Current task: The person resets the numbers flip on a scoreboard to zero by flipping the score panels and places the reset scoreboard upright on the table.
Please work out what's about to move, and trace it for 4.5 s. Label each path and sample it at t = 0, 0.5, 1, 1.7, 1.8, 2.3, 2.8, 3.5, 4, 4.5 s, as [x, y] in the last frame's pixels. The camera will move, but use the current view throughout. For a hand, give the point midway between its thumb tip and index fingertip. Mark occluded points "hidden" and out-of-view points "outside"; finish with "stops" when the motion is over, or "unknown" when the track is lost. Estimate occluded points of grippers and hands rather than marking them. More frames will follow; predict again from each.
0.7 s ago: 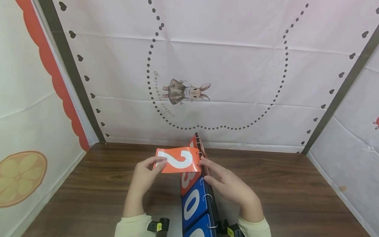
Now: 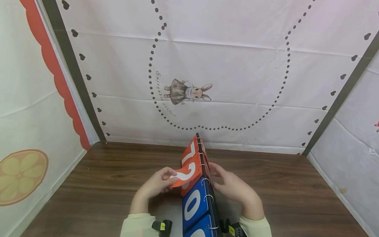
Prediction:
red number card 2/1: hidden hidden [209, 168] [222, 153] [222, 152] [221, 149] [206, 153] [180, 150] [178, 155] [181, 166]
left hand: [171, 176] [175, 180] [177, 181] [176, 181] [176, 177] [190, 170] [191, 168] [181, 153] [166, 149] [166, 162]
right hand: [201, 172] [200, 173] [207, 170] [222, 155] [226, 150] [218, 153] [202, 157] [193, 171] [197, 171] [200, 171]

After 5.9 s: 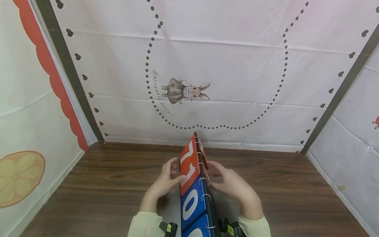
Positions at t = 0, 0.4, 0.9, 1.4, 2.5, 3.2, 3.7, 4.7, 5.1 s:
red number card 1/0: hidden [205, 168] [207, 165] [217, 159] [208, 144] [192, 142] [178, 148] [184, 173] [186, 177]
red number card 7/6: hidden hidden [205, 149] [217, 143] hidden hidden hidden hidden hidden
left hand: [175, 167] [182, 166] [183, 168] [184, 169] [184, 168] [180, 152] [161, 154] [169, 175] [171, 179]
right hand: [199, 171] [200, 170] [204, 167] [211, 166] [195, 172] [192, 171] [196, 177] stops

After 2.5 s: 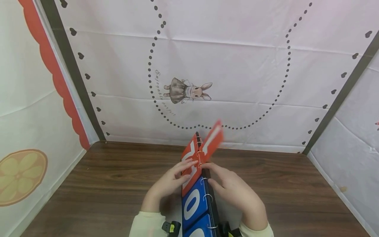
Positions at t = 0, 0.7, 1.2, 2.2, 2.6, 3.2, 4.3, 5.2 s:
red number card 1/0: [210, 144] [195, 142] [180, 148] [186, 173] [188, 177] [191, 179] stops
red number card 7/6: hidden hidden hidden hidden hidden hidden [204, 153] [219, 142]
left hand: [186, 168] [182, 151] [163, 153] [170, 175] [173, 179] [175, 182] [188, 155] [189, 152]
right hand: [197, 172] [194, 171] [198, 177] [198, 177] [198, 179] [208, 167] [201, 161] [200, 147]

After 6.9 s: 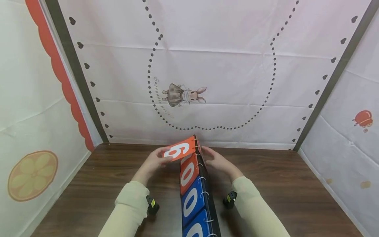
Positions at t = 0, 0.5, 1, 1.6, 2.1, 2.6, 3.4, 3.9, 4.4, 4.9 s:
red number card 7/6: [179, 150] [188, 153] [189, 155] [189, 155] [189, 155] [189, 155] hidden hidden hidden hidden
red number card 6/5: hidden hidden [205, 149] [214, 138] [182, 132] [176, 142] [186, 154] [190, 153] stops
red number card 5/4: hidden hidden hidden hidden hidden hidden hidden [201, 150] [214, 138] [203, 128]
left hand: [165, 152] [176, 159] [179, 149] [185, 149] [183, 149] [165, 139] [171, 160] [175, 154] [184, 151] [185, 151]
right hand: [196, 153] [195, 160] [205, 154] [207, 144] [190, 141] [186, 147] [197, 159] [201, 158] [219, 138] [196, 139]

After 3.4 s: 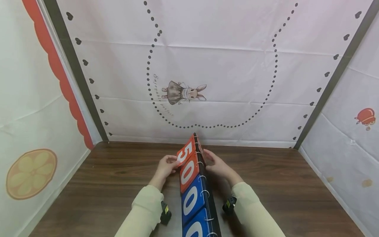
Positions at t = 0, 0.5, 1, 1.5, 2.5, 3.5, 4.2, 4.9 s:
red number card 5/4: hidden [201, 148] [214, 137] [203, 126] [183, 152] [189, 151] hidden hidden
red number card 4/3: hidden hidden hidden hidden hidden [212, 144] [175, 136] [177, 148]
left hand: [171, 159] [175, 152] [184, 150] [185, 150] [165, 155] [185, 146] [183, 148] [165, 150]
right hand: [197, 157] [200, 156] [220, 136] [196, 137] [198, 151] [217, 146] [187, 142] [198, 145]

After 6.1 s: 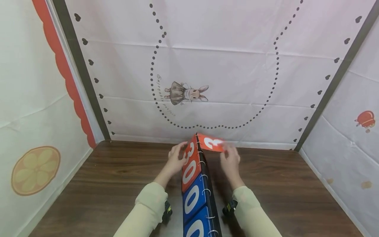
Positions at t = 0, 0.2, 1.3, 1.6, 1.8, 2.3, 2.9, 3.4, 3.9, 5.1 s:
red number card 3/2: [211, 144] [207, 143] [180, 141] [182, 147] [185, 150] [190, 151] [190, 151] [190, 151] [190, 151] hidden
red number card 2/1: hidden hidden hidden hidden hidden hidden [212, 148] [215, 145] [213, 131] [189, 127]
left hand: [180, 151] [185, 150] [163, 140] [160, 149] [167, 155] [174, 157] [177, 156] [186, 151] stops

